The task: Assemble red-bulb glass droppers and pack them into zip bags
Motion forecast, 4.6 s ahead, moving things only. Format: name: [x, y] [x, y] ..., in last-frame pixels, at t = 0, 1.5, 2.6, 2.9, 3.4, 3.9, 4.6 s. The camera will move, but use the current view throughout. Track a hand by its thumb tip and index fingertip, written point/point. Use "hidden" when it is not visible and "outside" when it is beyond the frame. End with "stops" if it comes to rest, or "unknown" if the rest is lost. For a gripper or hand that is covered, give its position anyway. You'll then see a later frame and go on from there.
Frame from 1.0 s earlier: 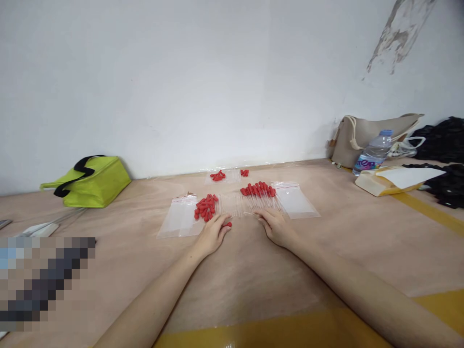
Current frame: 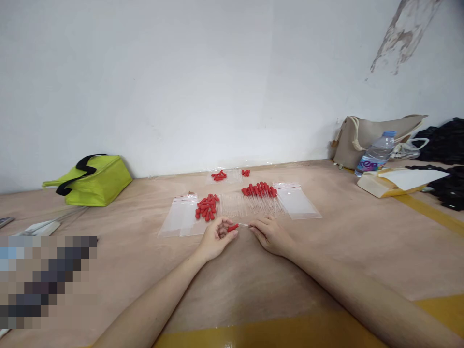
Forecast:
red rubber bulb: hidden hidden hidden hidden [206, 215] [240, 237] [233, 230]
clear glass dropper tube: hidden hidden hidden hidden [250, 206] [254, 219] [248, 230]
left hand: [237, 232]/[232, 225] [240, 240]/[240, 239] [238, 238]/[239, 235] [222, 219]/[221, 222] [211, 214]/[209, 218] [238, 240]/[241, 239] [238, 232]/[238, 232]
right hand: [253, 229]/[248, 229] [250, 235]/[248, 235] [246, 203]/[249, 204] [246, 206]/[249, 208] [251, 208]/[250, 208] [264, 225]/[259, 223] [259, 234]/[255, 233]

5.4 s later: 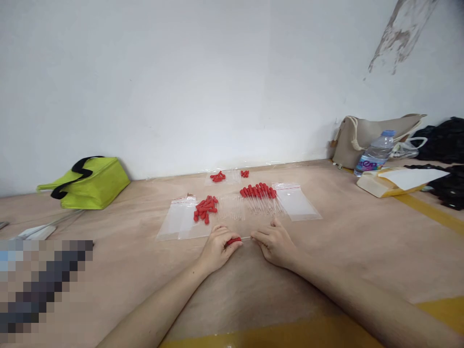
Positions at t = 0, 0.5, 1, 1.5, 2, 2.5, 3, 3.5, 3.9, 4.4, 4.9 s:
red rubber bulb: [234, 241] [233, 241] [247, 201] [252, 192] [250, 197] hidden hidden hidden hidden hidden hidden
clear glass dropper tube: [246, 238] [245, 239] [258, 209] hidden hidden hidden hidden hidden hidden hidden hidden
red rubber bulb: hidden hidden hidden hidden hidden hidden hidden [206, 215] [217, 217] [229, 229] [230, 228]
clear glass dropper tube: hidden hidden hidden hidden hidden hidden hidden [254, 220] [253, 221] [245, 227] [243, 229]
left hand: [243, 242]/[242, 243] [242, 243]/[242, 244] [233, 236]/[231, 225] [233, 236]/[233, 235] [233, 237]/[233, 236] [234, 238]/[234, 236] [212, 215]/[213, 210] [211, 216]/[210, 217] [215, 221]/[218, 216] [232, 231]/[235, 231] [234, 231]/[237, 231]
right hand: [259, 237]/[254, 240] [254, 239]/[249, 242] [262, 211]/[262, 216] [252, 195]/[252, 198] [246, 199]/[250, 201] [242, 206]/[246, 208] [243, 203]/[244, 208] [258, 225]/[261, 229] [258, 225]/[260, 228] [255, 230]/[252, 230] [253, 233]/[250, 233]

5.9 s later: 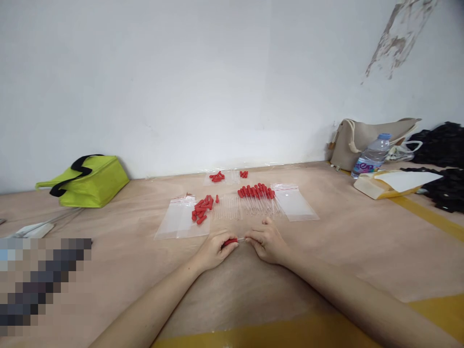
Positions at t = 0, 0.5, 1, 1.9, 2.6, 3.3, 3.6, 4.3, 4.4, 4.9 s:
red rubber bulb: [230, 242] [238, 220] [253, 190] hidden hidden hidden hidden hidden hidden hidden
clear glass dropper tube: [242, 240] [250, 226] hidden hidden hidden hidden hidden hidden hidden hidden
red rubber bulb: hidden hidden hidden [199, 220] [221, 225] [227, 232] [231, 238] [228, 234] [225, 232] [225, 237]
clear glass dropper tube: hidden hidden hidden hidden [244, 208] [240, 231] [241, 236] [240, 232] [239, 231] [241, 235]
left hand: [238, 244]/[239, 245] [229, 232]/[229, 218] [231, 234]/[232, 231] [205, 218]/[202, 219] [224, 228]/[226, 227] [232, 235]/[235, 233] [236, 241]/[238, 241] [235, 237]/[235, 232] [233, 236]/[232, 231] [234, 239]/[234, 239]
right hand: [249, 238]/[245, 241] [253, 226]/[252, 229] [250, 194]/[253, 202] [238, 205]/[242, 208] [243, 209]/[243, 210] [248, 233]/[243, 232] [248, 235]/[244, 237] [245, 232]/[242, 233] [247, 232]/[243, 231] [249, 233]/[248, 237]

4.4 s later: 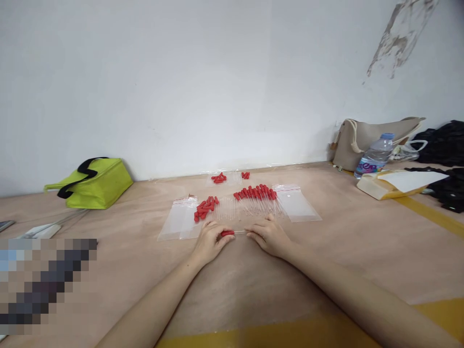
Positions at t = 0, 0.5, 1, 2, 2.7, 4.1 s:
red rubber bulb: hidden hidden hidden hidden [199, 216] [228, 237]
left hand: [235, 237]/[235, 232] [237, 240]/[236, 240] [238, 238]/[237, 233] [234, 235]/[234, 234] [204, 213]/[204, 205] [225, 240]/[226, 232]
right hand: [249, 233]/[245, 232] [251, 234]/[250, 237] [252, 236]/[254, 236] [241, 203]/[250, 207] [240, 209]/[242, 211] [265, 219]/[260, 217]

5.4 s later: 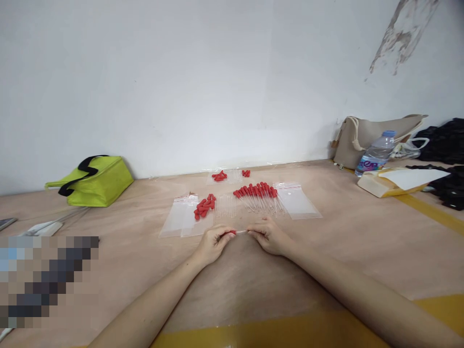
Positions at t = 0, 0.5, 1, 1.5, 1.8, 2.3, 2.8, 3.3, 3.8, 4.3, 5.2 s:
red rubber bulb: [233, 233] [231, 235] [231, 237] [245, 196] [248, 184] hidden hidden hidden hidden hidden hidden
clear glass dropper tube: [242, 231] [243, 233] [243, 234] [254, 205] [253, 192] hidden hidden hidden hidden hidden hidden
red rubber bulb: hidden hidden hidden hidden hidden hidden [200, 212] [205, 210] [229, 228] [233, 231] [231, 235]
clear glass dropper tube: hidden hidden hidden hidden hidden hidden hidden [248, 203] [243, 225] [243, 231] [243, 234]
left hand: [234, 234]/[237, 234] [237, 237]/[239, 239] [237, 237]/[239, 238] [229, 231]/[228, 215] [232, 234]/[234, 230] [220, 221]/[221, 215] [203, 212]/[204, 209] [208, 211]/[211, 203] [234, 230]/[235, 231] [234, 232]/[238, 234] [237, 236]/[239, 238]
right hand: [250, 232]/[244, 234] [254, 233]/[250, 236] [252, 235]/[247, 237] [257, 207]/[259, 213] [252, 192]/[253, 192] [242, 199]/[244, 203] [238, 205]/[239, 206] [252, 204]/[249, 206] [253, 227]/[245, 226] [251, 231]/[245, 232] [246, 233]/[243, 235]

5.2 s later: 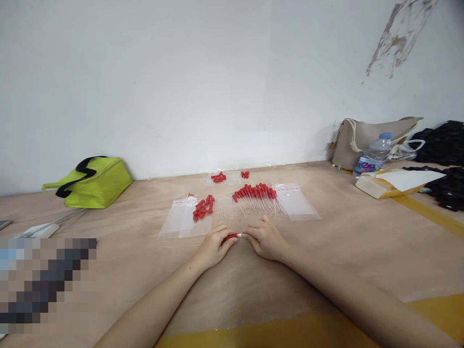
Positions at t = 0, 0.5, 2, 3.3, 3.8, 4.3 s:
red rubber bulb: [231, 237] [254, 191] hidden hidden hidden hidden
clear glass dropper tube: [242, 235] [260, 198] hidden hidden hidden hidden
red rubber bulb: hidden hidden [206, 214] [224, 226] [225, 230] [228, 230]
left hand: [236, 238]/[238, 239] [223, 228]/[224, 221] [207, 216]/[209, 213] [225, 226]/[224, 225] [230, 231]/[227, 232] [232, 233]/[225, 235]
right hand: [245, 234]/[243, 236] [260, 197]/[259, 200] [233, 206]/[235, 206] [255, 228]/[249, 228] [252, 233]/[246, 233] [252, 231]/[247, 229]

